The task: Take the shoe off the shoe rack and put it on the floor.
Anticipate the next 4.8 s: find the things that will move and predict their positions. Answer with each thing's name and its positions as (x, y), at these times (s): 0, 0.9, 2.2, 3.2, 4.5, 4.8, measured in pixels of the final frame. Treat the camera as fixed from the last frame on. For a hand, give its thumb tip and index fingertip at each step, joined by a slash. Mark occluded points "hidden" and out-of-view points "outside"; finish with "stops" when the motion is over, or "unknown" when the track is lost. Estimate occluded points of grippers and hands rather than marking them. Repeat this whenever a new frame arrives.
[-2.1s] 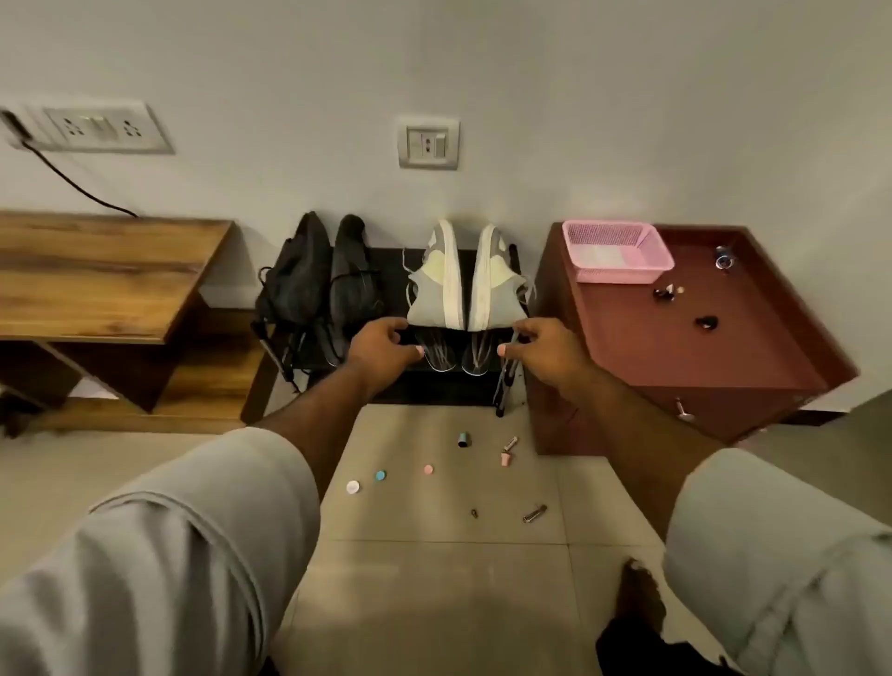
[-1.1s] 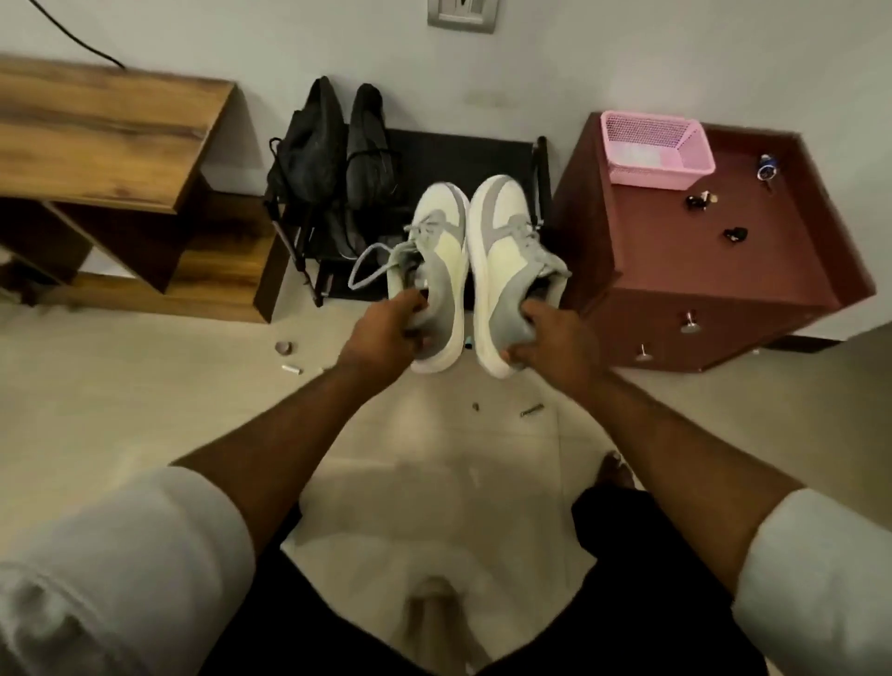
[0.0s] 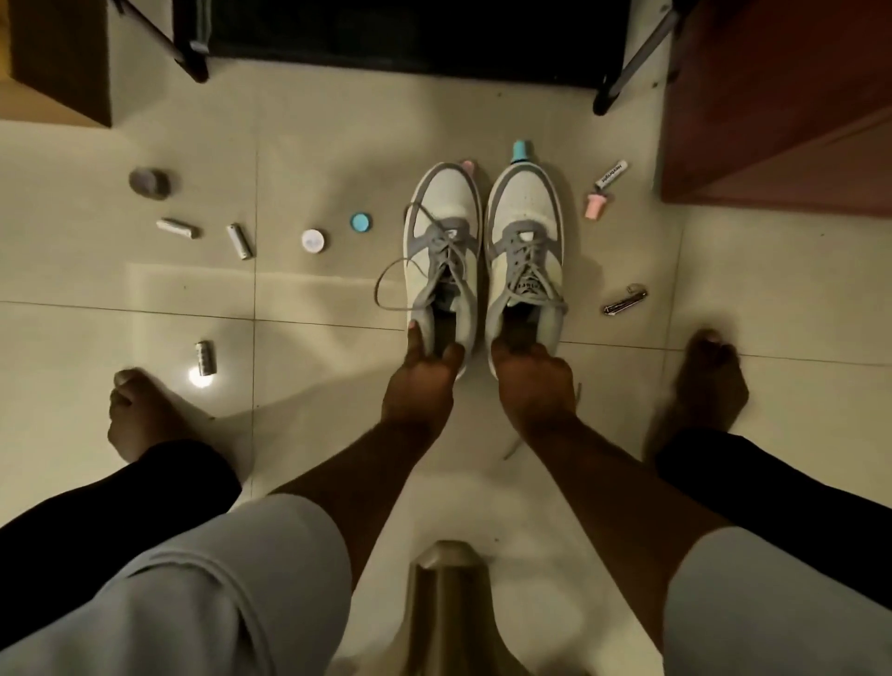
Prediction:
white and grey sneaker: (525, 262) (530, 287) stops
black lace-up shoe: hidden hidden hidden (316, 315) hidden (338, 325)
left hand: (443, 372)/(454, 346) outside unknown
right hand: (517, 382)/(508, 367) outside unknown

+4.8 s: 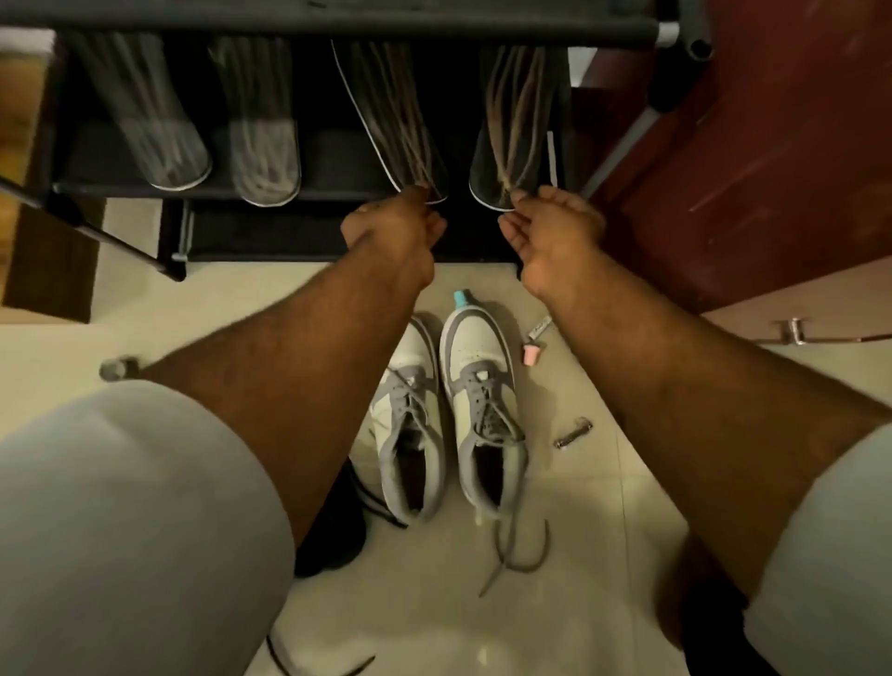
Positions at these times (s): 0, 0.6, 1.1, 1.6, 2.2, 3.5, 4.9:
dark insole with brownish streaks: (392, 119) (441, 627) (400, 651) (395, 622) stops
dark insole with orange streaks: (509, 123) (548, 611) (473, 634) (458, 602) stops
dark insole with grey streaks: (144, 109) (144, 109) (144, 109) (144, 109) (144, 109) (156, 104) (526, 538)
dark insole with grey streaks: (259, 121) (259, 121) (259, 121) (259, 121) (259, 121) (288, 131) (608, 529)
left hand: (428, 193)/(419, 199) outside outside outside (104, 296)/(114, 275) (166, 121)/(130, 150) (527, 661)/(509, 658)
right hand: (506, 201)/(525, 192) outside outside outside (211, 295)/(211, 278) (294, 209)/(299, 196) (610, 663)/(617, 656)

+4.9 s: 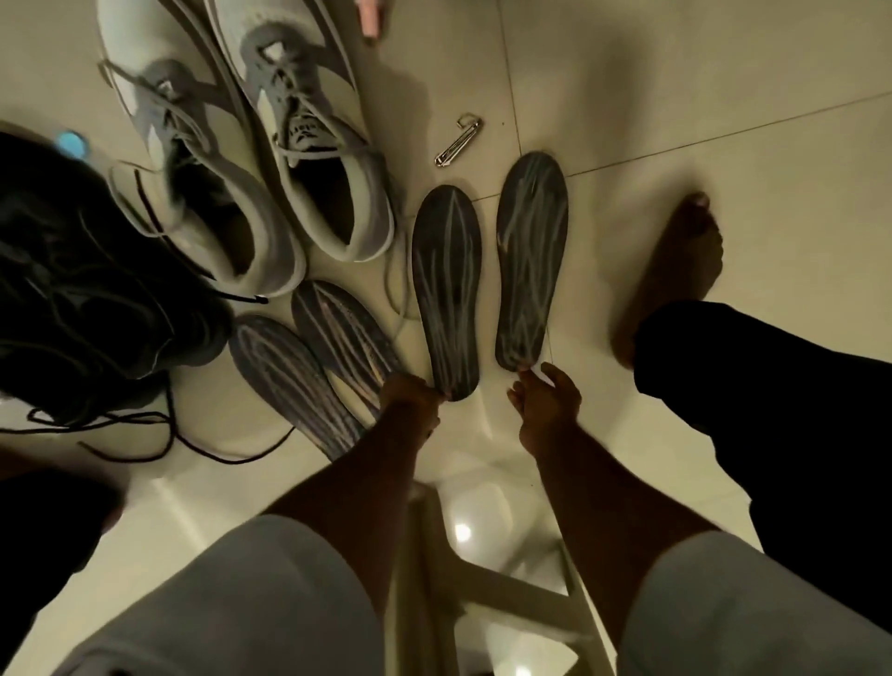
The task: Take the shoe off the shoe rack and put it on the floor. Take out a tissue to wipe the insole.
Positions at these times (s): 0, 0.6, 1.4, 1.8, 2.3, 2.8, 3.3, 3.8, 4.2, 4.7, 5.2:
dark insole with grey streaks: (446, 290) (448, 322) stops
white tissue: hidden hidden hidden hidden hidden outside (408, 379) (384, 347) (378, 350) (399, 323) (435, 321)

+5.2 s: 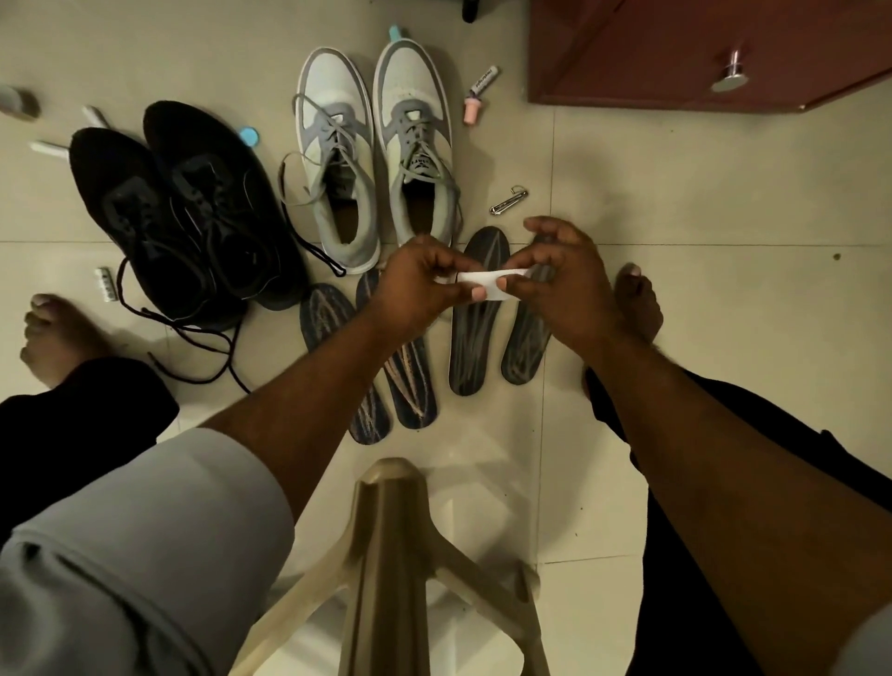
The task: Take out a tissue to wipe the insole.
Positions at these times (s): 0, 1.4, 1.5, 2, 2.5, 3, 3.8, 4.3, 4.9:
dark insole with grey streaks: (477, 318) (477, 318) (477, 318) (505, 313) outside outside hidden hidden hidden
white tissue: (491, 284) (520, 270) (534, 267) (553, 254) (173, 670) hidden hidden hidden hidden
left hand: (478, 294)/(476, 271) (454, 263)/(469, 274) (467, 257)/(472, 258) (510, 249)/(500, 257) unknown
right hand: (503, 280)/(505, 265) (517, 270)/(521, 255) (534, 267)/(536, 253) (542, 246)/(548, 240) unknown

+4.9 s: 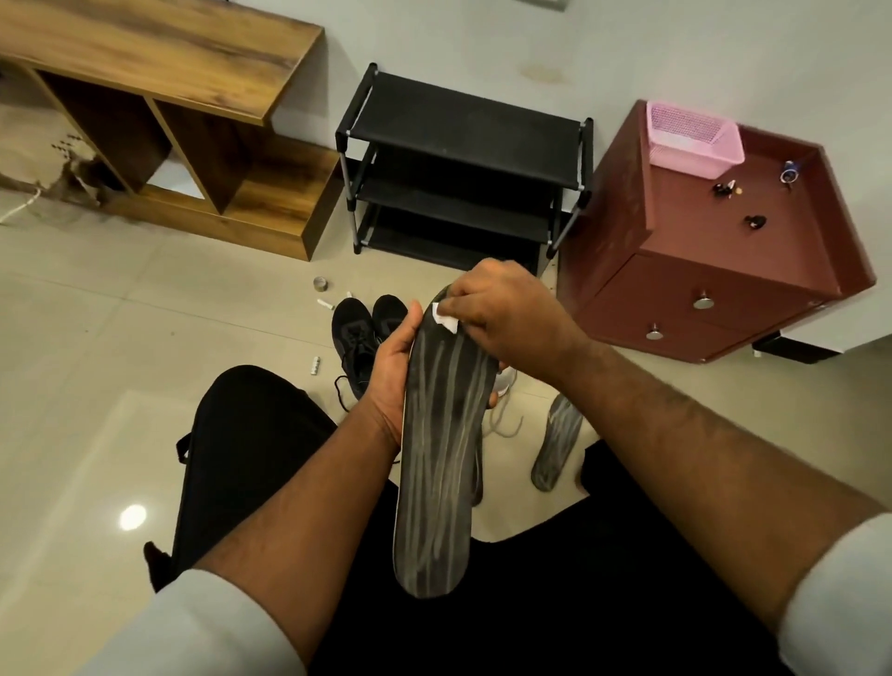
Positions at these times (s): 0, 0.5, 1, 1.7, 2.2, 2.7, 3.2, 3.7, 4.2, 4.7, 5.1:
dark insole with grey streaks: (443, 439) (456, 452) (459, 444) (451, 425) (464, 420) (479, 430) (472, 427) (464, 435) (481, 435) (479, 426) (462, 423)
white tissue: (445, 318) (493, 308) (503, 311) (483, 361) (490, 304) (501, 296) (489, 374) (489, 381) (501, 304) (497, 343) (470, 348)
left hand: (421, 303)/(485, 325) (447, 323)/(510, 341) (450, 321)/(509, 337) (428, 311)/(461, 323) (442, 297)/(477, 314) (459, 307)/(513, 329) (455, 311)/(489, 332) (454, 312)/(488, 337) (466, 315)/(516, 330) (470, 309)/(519, 333) (457, 318)/(498, 335)
right hand: (453, 313)/(443, 308) (496, 299)/(483, 305) (513, 300)/(495, 303) (486, 355)/(474, 357) (501, 297)/(486, 302) (513, 288)/(496, 290) (495, 368)/(483, 362) (494, 380)/(482, 373) (515, 297)/(499, 295) (507, 338)/(490, 331) (480, 347)/(464, 331)

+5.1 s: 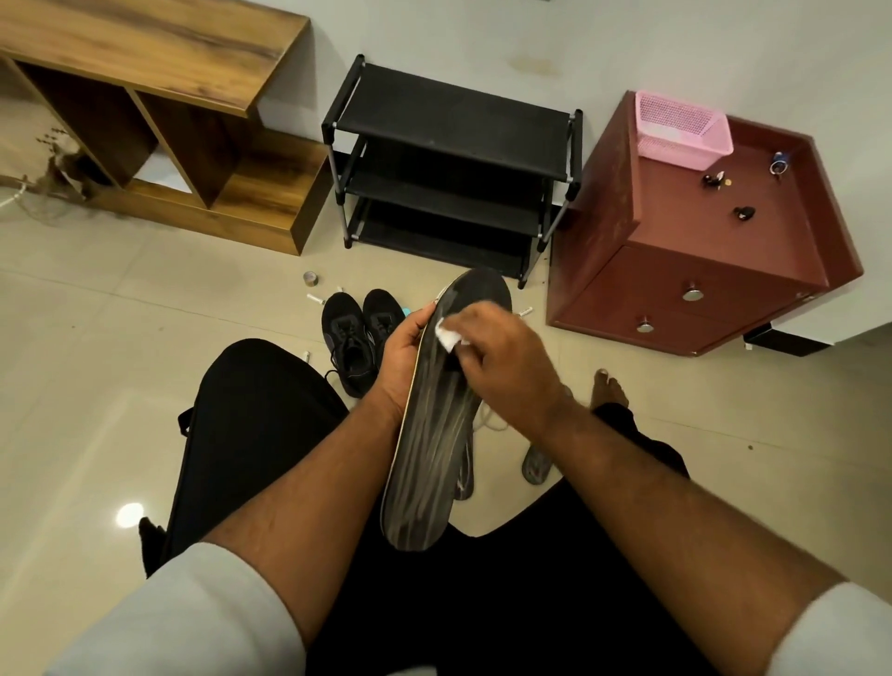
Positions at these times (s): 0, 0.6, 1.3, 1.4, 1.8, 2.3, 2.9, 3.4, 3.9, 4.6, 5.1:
dark insole with grey streaks: (438, 411) (444, 407) (442, 406) (439, 403) (443, 402) (466, 408) (462, 395) (460, 394) (455, 388) (441, 379) (437, 374)
white tissue: (447, 336) (462, 294) (453, 300) (434, 346) (492, 272) (444, 308) (462, 264) (483, 275) (478, 284) (420, 347) (425, 356)
left hand: (435, 307)/(476, 323) (443, 302)/(491, 318) (443, 304)/(488, 317) (433, 306)/(472, 313) (445, 303)/(484, 321) (432, 316)/(480, 327) (418, 295)/(476, 305) (418, 289)/(471, 304) (414, 291)/(472, 302) (389, 283)/(458, 295) (384, 282)/(444, 286)
right hand: (457, 335)/(442, 320) (471, 290)/(459, 283) (465, 297)/(453, 289) (444, 342)/(433, 330) (504, 269)/(490, 263) (449, 308)/(438, 292) (460, 258)/(458, 251) (482, 272)/(473, 268) (478, 282)/(472, 275) (417, 345)/(408, 329) (422, 355)/(413, 340)

